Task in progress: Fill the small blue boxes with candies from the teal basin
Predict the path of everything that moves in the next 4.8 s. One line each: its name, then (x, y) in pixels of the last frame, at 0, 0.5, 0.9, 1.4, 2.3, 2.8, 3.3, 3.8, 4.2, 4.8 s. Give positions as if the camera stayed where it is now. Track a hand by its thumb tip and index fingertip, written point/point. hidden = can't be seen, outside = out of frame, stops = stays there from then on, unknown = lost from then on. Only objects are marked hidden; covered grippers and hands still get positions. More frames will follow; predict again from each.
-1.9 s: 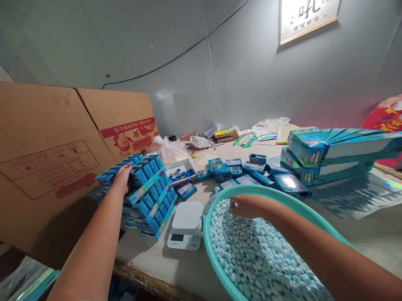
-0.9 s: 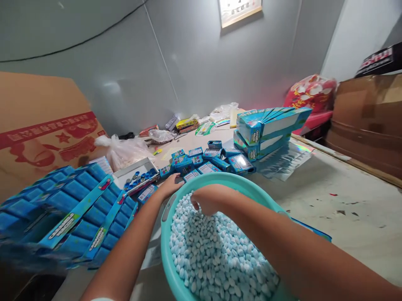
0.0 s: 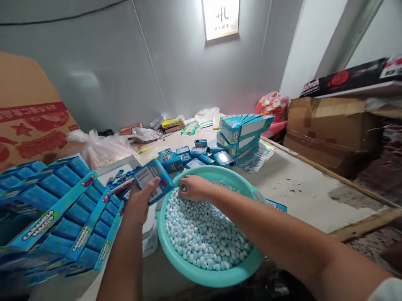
small blue candy box: (154, 181) (169, 181) (171, 181) (176, 183) (182, 181) (179, 182) (195, 193) (191, 193) stops
handful of blue and white candies: hidden hidden hidden hidden hidden (204, 194) (209, 169) (198, 172) (199, 174) (196, 175)
left hand: (158, 176)/(152, 174) (164, 177)/(164, 176) (175, 184)/(168, 178) (179, 189)/(173, 179) (184, 192)/(172, 169) (182, 189)/(178, 174) (195, 198)/(193, 189) (194, 198)/(198, 181) (196, 199)/(200, 183) (195, 195)/(199, 182)
right hand: (179, 194)/(182, 190) (180, 215)/(187, 206) (189, 250)/(188, 221) (201, 214)/(200, 187) (193, 185)/(183, 191) (205, 178)/(199, 181) (209, 153)/(202, 155) (199, 155)/(196, 163) (200, 156)/(195, 164) (199, 157)/(191, 166)

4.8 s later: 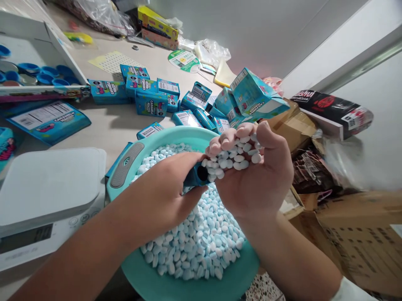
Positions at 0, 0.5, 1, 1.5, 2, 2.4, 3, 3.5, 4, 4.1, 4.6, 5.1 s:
small blue candy box: (197, 174) (200, 174) (199, 173) (201, 168) (195, 168) (191, 169) (192, 169) (191, 143) (192, 144) (195, 147) (192, 161) (194, 172)
handful of blue and white candies: (234, 156) (229, 157) (216, 163) (210, 163) (207, 161) (205, 161) hidden hidden hidden hidden hidden hidden
handful of blue and white candies: hidden hidden hidden hidden hidden hidden hidden hidden (172, 212) (176, 209) (238, 170) (217, 145)
left hand: (208, 185)/(215, 160) (210, 185)/(216, 162) (207, 183)/(213, 164) (206, 175)/(204, 153) (204, 175)/(208, 151) (203, 175)/(207, 151) (205, 174)/(203, 150) (198, 155)/(180, 148) (194, 159)/(177, 156) (197, 161)/(179, 160) (202, 171)/(197, 140) (200, 177)/(206, 164)
right hand: (261, 120)/(237, 133) (256, 117)/(231, 137) (273, 108)/(215, 130) (239, 131)/(198, 127) (213, 150)/(212, 162) (208, 152)/(200, 158) (209, 151)/(206, 140) (169, 210)/(181, 193) (159, 233)/(156, 199) (164, 226)/(160, 201) (221, 152)/(215, 161) (226, 96)/(214, 116)

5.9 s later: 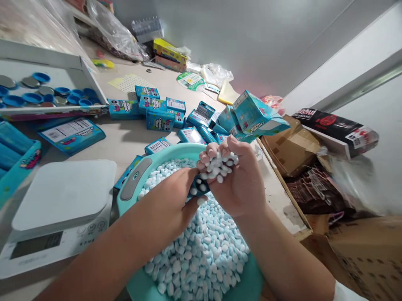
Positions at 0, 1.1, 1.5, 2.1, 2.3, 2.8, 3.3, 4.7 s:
small blue candy box: (198, 186) (195, 184) (193, 177) (193, 180) (193, 181) (61, 111) (58, 157) (6, 200)
handful of blue and white candies: (219, 166) (226, 170) hidden hidden hidden hidden hidden hidden
left hand: (204, 193)/(209, 174) (205, 193)/(201, 179) (202, 183)/(192, 173) (205, 187)/(203, 176) (206, 187)/(201, 174) unknown
right hand: (230, 131)/(229, 157) (260, 127)/(208, 154) (227, 152)/(189, 162) (196, 180)/(180, 155) (198, 167)/(188, 142) (174, 180)/(171, 174) (146, 264)/(139, 219) (183, 187)/(181, 188)

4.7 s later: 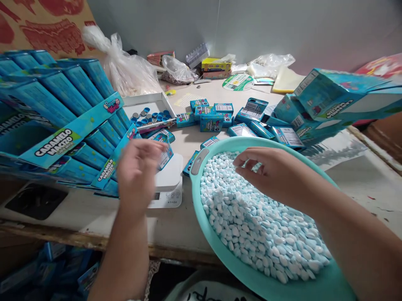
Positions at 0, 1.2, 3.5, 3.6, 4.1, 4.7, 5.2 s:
small blue candy box: (165, 136) (165, 136) (165, 136) (165, 136) (166, 137) (167, 139) (196, 118)
left hand: (158, 149)/(162, 151) (180, 158)/(177, 148) (40, 136)/(28, 148) (43, 142)/(29, 150) (171, 142)/(162, 135) (171, 147)/(161, 130) (216, 115)/(179, 88)
right hand: (237, 166)/(235, 169) (235, 186)/(230, 185) unknown

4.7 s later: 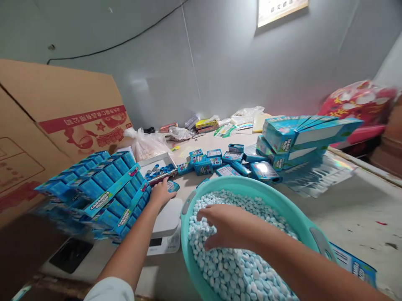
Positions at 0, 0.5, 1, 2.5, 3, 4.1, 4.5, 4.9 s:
small blue candy box: (171, 186) (178, 174) (201, 194) (210, 188) (210, 187) (237, 199) stops
left hand: (175, 193)/(168, 180) (188, 172)/(168, 160) (210, 195)/(195, 177) (217, 194)/(211, 182) (217, 196)/(212, 182) (247, 211)/(250, 205) (250, 212)/(254, 196) (252, 209)/(253, 201)
right hand: (208, 255)/(199, 224) (221, 219)/(219, 208) (216, 265)/(217, 211) unknown

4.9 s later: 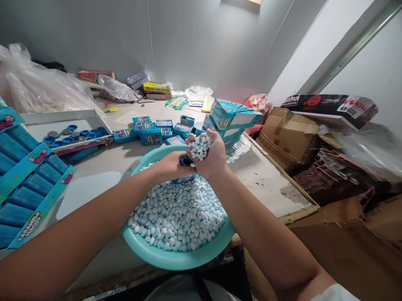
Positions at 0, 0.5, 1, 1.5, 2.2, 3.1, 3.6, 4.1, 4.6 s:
small blue candy box: (185, 166) (183, 168) (183, 168) (184, 168) (183, 170) (184, 170) (179, 171) stops
handful of blue and white candies: (199, 146) (197, 151) (194, 151) (193, 154) (192, 162) hidden hidden hidden hidden
left hand: (198, 171)/(199, 165) (197, 171)/(194, 169) (195, 171)/(195, 168) (195, 171)/(195, 164) (197, 165)/(195, 162) (192, 168)/(194, 157) (188, 172)/(188, 159) (185, 174)/(187, 152) (181, 180)/(181, 174)
right hand: (207, 131)/(203, 137) (203, 131)/(201, 136) (199, 130)/(195, 138) (194, 131)/(191, 142) (188, 132)/(181, 139) (192, 139)/(188, 151) (185, 158)/(183, 168) (190, 155)/(184, 159) (188, 158)/(180, 162)

